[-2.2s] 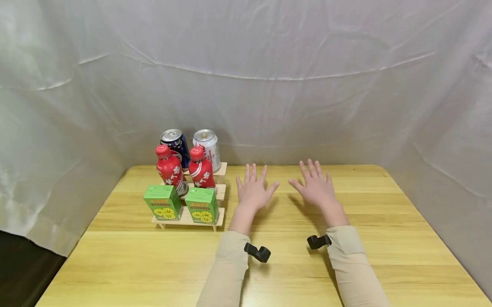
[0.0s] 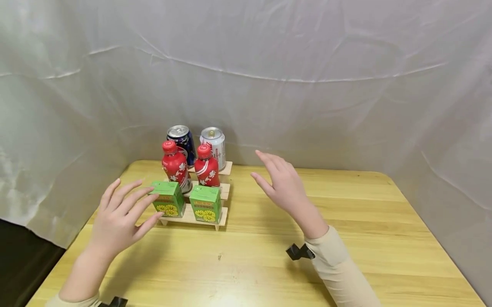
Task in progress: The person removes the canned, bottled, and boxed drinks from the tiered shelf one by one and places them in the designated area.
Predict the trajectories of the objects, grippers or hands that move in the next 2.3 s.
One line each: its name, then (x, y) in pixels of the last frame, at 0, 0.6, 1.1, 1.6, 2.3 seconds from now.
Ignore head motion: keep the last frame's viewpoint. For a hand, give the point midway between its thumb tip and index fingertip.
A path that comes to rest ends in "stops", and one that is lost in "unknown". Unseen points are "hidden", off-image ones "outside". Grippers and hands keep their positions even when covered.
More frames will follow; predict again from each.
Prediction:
left hand: (161, 203) (153, 216) (161, 222) stops
right hand: (255, 163) (233, 147) (225, 137) (218, 137) (214, 137)

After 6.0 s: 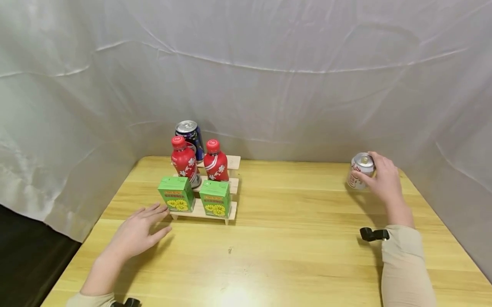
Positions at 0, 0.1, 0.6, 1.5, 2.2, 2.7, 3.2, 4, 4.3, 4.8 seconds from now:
silver Coca-Cola can: (361, 171) (361, 173) (363, 178) stops
right hand: (363, 162) (364, 163) (365, 167) (369, 169) (364, 160) (330, 160) (290, 166) (245, 153) (232, 141) (210, 130)

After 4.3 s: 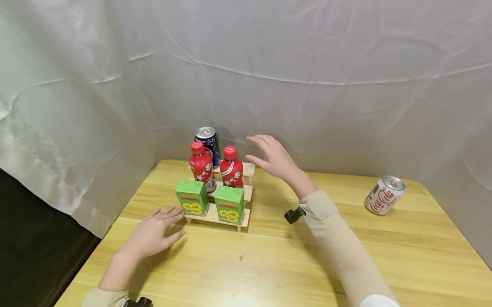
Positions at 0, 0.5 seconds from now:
right hand: (248, 148) (227, 137)

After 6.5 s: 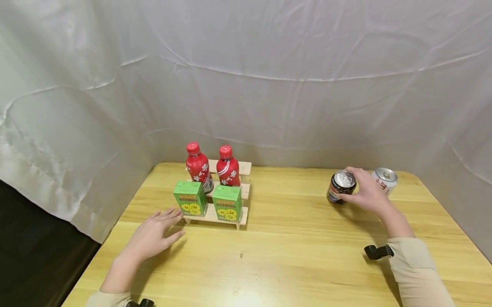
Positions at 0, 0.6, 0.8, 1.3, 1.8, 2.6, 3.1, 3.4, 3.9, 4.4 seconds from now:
right hand: (344, 183) (345, 180) (345, 178) (344, 176) (336, 172) (296, 175) (270, 175) (257, 172) (238, 169) (227, 166)

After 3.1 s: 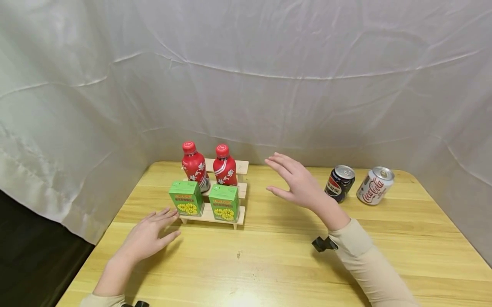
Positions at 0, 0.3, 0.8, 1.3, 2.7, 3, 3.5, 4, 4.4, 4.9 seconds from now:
red bottle with white lettering: (224, 168) (224, 168) (224, 168) (225, 168) (230, 169) (239, 173) (265, 178) (293, 188) (318, 196) (345, 201)
right hand: (268, 175) (254, 171) (235, 168) (224, 165) (227, 166) (237, 169) (262, 175) (290, 185) (316, 192) (347, 200)

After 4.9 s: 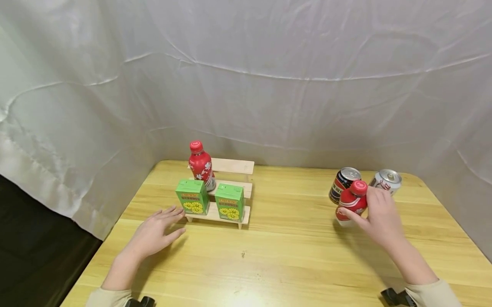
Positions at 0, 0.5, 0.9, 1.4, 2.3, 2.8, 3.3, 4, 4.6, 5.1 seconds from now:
red bottle with white lettering: (351, 203) (382, 207) (393, 208) (399, 209) stops
right hand: (353, 202) (383, 208) (394, 208) (398, 207) (404, 205) (416, 191) (384, 194) (323, 202) (279, 195) (248, 185)

